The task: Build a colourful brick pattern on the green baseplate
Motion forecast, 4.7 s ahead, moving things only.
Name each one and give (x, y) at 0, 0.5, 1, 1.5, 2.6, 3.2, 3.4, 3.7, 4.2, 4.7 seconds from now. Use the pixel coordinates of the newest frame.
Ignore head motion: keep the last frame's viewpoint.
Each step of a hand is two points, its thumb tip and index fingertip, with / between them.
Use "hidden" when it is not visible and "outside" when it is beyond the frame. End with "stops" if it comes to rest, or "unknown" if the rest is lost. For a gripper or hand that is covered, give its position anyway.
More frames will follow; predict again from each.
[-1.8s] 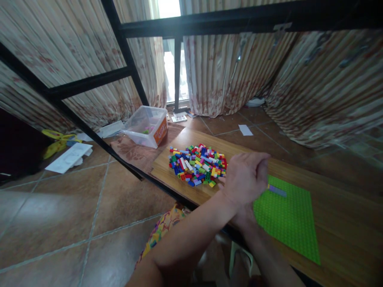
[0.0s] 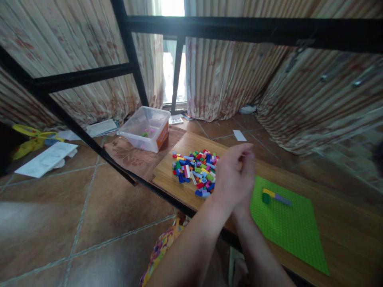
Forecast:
left hand: (250, 155)/(255, 147) (248, 171)/(247, 178) (243, 172)/(246, 179) (208, 169)/(213, 164) (214, 175)/(220, 168) (239, 177)/(236, 179) (243, 179)/(240, 179) (249, 182)/(244, 182) (249, 181)/(242, 181) (223, 173)/(218, 174)
right hand: (219, 171)/(215, 169) (246, 173)/(245, 168) (253, 177)/(250, 172) (240, 187)/(236, 183) (226, 185)/(226, 172) (233, 181)/(239, 168) (242, 176)/(241, 168) (247, 173)/(243, 170) (251, 173)/(244, 174) (231, 176)/(230, 175)

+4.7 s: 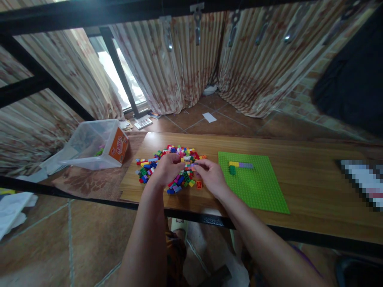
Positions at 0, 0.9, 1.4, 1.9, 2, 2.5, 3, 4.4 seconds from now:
left hand: (185, 166)/(180, 169) (201, 167)/(199, 171) (199, 166)/(199, 169) (199, 166)/(199, 168) (199, 166)/(199, 168) (190, 163)/(186, 164) (193, 162)/(190, 161) (207, 159)/(204, 156)
right hand: (193, 165)/(193, 164) (196, 163)/(194, 163) (197, 163)/(195, 164) (197, 163)/(196, 164) (198, 163)/(197, 165) (189, 168)/(186, 163) (189, 163)/(187, 159) (202, 163)/(197, 157)

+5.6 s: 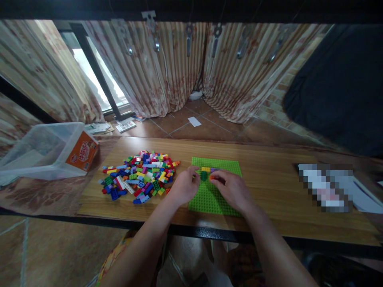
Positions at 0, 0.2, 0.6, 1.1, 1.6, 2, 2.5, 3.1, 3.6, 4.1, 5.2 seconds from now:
left hand: (197, 178)/(201, 170) (196, 179)/(200, 170) (197, 180)/(200, 170) (198, 180)/(202, 171) (198, 181)/(204, 171) (211, 188)/(210, 173) (209, 186)/(209, 175) (208, 185)/(208, 175) (177, 164)/(180, 159) (147, 152)/(147, 148) (192, 182)/(197, 181)
right hand: (212, 180)/(209, 180) (208, 184)/(205, 184) (208, 183)/(205, 183) (210, 175)/(207, 175) (213, 171)/(210, 171) (215, 169)/(213, 172) (213, 172)/(209, 175) (213, 174)/(210, 177) (201, 174)/(199, 174) (152, 198)/(151, 188) (204, 183)/(201, 187)

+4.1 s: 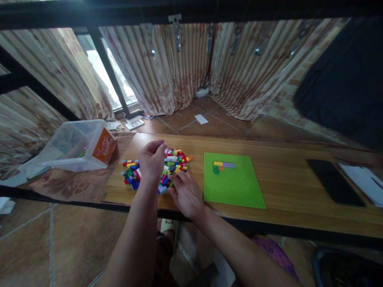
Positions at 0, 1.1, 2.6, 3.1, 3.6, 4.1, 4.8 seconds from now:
left hand: (167, 145)/(165, 142) (207, 175)/(211, 173) (213, 179)/(218, 171) (218, 181)/(217, 173) (219, 181)/(216, 179) (221, 184)/(212, 179) (218, 182)/(212, 178)
right hand: (170, 188)/(168, 179) (218, 175)/(215, 179) (220, 174)/(219, 178) (220, 176)/(220, 178) (219, 175)/(220, 179) (216, 175)/(221, 180) (224, 161)/(223, 172)

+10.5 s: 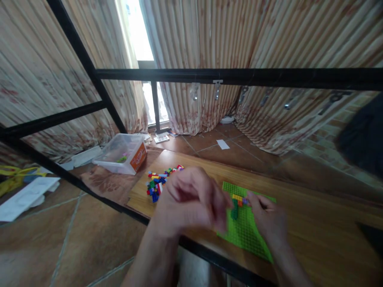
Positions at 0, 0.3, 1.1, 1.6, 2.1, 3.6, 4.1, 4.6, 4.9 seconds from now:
grey-lavender brick: hidden hidden (181, 179) (233, 206) (262, 206) (253, 208) stops
left hand: (194, 181)/(192, 182) (149, 165)/(150, 174) (186, 181)/(185, 175) (243, 209)/(235, 198) (226, 201)/(232, 197) (250, 218)/(254, 194) (253, 224)/(256, 197) (254, 222)/(257, 195) (245, 209)/(246, 187)
right hand: (250, 193)/(245, 199) (248, 194)/(244, 199) (236, 196)/(232, 198) (237, 211)/(232, 206) (264, 209)/(261, 204) (259, 205)/(263, 210) (256, 205)/(263, 212) (256, 205)/(261, 214) (263, 203)/(263, 213)

